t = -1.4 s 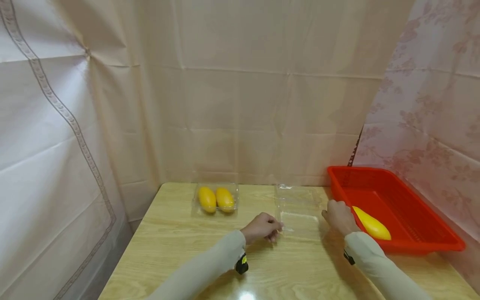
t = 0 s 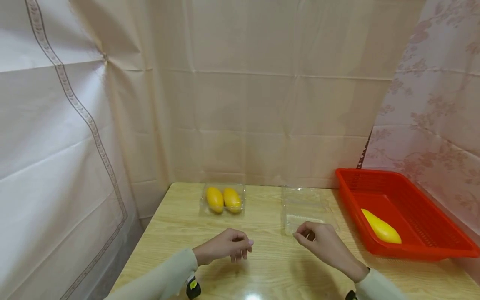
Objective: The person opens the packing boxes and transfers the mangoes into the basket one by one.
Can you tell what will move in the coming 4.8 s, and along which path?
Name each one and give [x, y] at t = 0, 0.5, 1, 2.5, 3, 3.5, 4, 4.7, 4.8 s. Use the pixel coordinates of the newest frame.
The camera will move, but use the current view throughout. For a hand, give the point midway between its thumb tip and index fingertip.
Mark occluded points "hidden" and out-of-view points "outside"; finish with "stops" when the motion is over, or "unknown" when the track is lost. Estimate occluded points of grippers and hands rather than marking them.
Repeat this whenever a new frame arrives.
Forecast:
left hand: [252, 246] [245, 257] [236, 243] [192, 205] [194, 203] [200, 204] [203, 204] [204, 213] [204, 215]
right hand: [295, 236] [287, 257] [281, 250] [245, 209] [242, 208] [242, 207] [242, 207] [245, 210] [247, 211]

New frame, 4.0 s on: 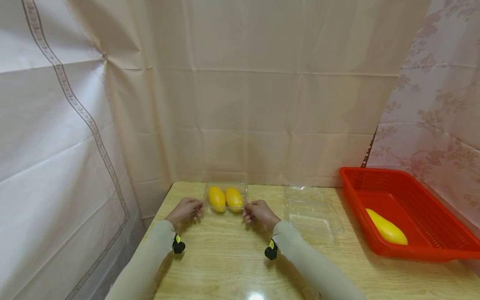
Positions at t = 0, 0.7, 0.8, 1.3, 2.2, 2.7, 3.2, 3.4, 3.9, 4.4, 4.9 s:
clear plastic mango box: [226, 198] [227, 204] [227, 205] [232, 215] [249, 237] [251, 243] stops
yellow mango: [234, 199] [236, 204] [237, 205] [242, 215] [260, 238] [261, 244] stops
yellow mango: [217, 199] [218, 206] [218, 206] [222, 217] [238, 241] [239, 246] stops
left hand: [204, 204] [206, 212] [206, 215] [210, 228] [224, 253] [226, 259] stops
right hand: [244, 207] [248, 210] [249, 211] [257, 223] [278, 251] [281, 259] [285, 260] [286, 258] [259, 257] [227, 262] [228, 262]

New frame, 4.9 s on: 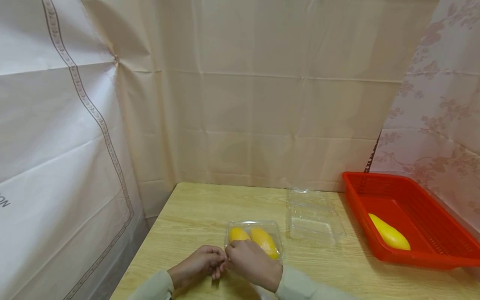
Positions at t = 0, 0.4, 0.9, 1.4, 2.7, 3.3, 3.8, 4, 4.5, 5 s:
clear plastic mango box: [253, 242] [254, 241] [254, 242] [254, 241] [253, 240] [253, 239] [253, 235] [253, 232] [254, 228] [253, 226]
right hand: [229, 261] [233, 259] [233, 258] [232, 253] [253, 256] [259, 234] [269, 208] [272, 201] [280, 195] [276, 207]

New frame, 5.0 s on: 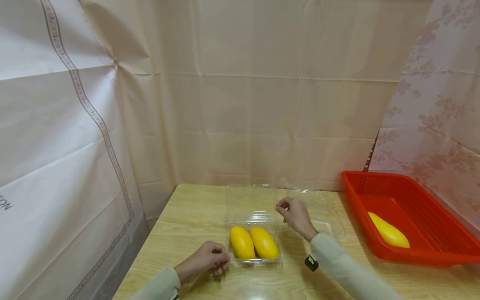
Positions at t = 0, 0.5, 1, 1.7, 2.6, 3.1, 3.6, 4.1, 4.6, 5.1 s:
yellow mango: [265, 243] [265, 243] [265, 243] [265, 243] [265, 243] [261, 241] [259, 239] [259, 238] [257, 232] [256, 231]
right hand: [276, 207] [276, 214] [275, 216] [274, 215] [264, 235] [264, 247] [263, 250] [264, 248] [262, 240] [260, 233]

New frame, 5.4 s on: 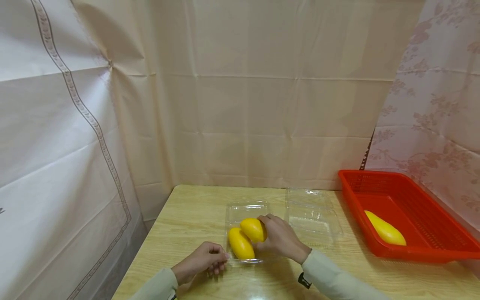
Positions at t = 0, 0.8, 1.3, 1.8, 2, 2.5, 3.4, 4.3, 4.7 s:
yellow mango: [253, 231] [260, 223] [266, 219] [273, 214] [278, 212] [290, 207] [313, 200] [338, 198] [349, 197]
right hand: [257, 232] [263, 226] [269, 221] [277, 216] [281, 214] [293, 209] [316, 203] [341, 200] [350, 199]

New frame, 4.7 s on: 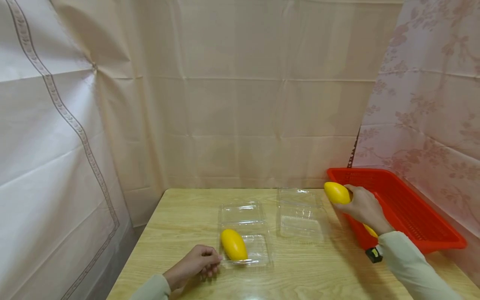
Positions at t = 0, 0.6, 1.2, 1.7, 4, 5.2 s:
yellow mango: [337, 194] [354, 196] [370, 199] [384, 205] [395, 228] [400, 230]
right hand: [339, 197] [356, 198] [371, 206] [387, 211] [390, 219] [327, 206]

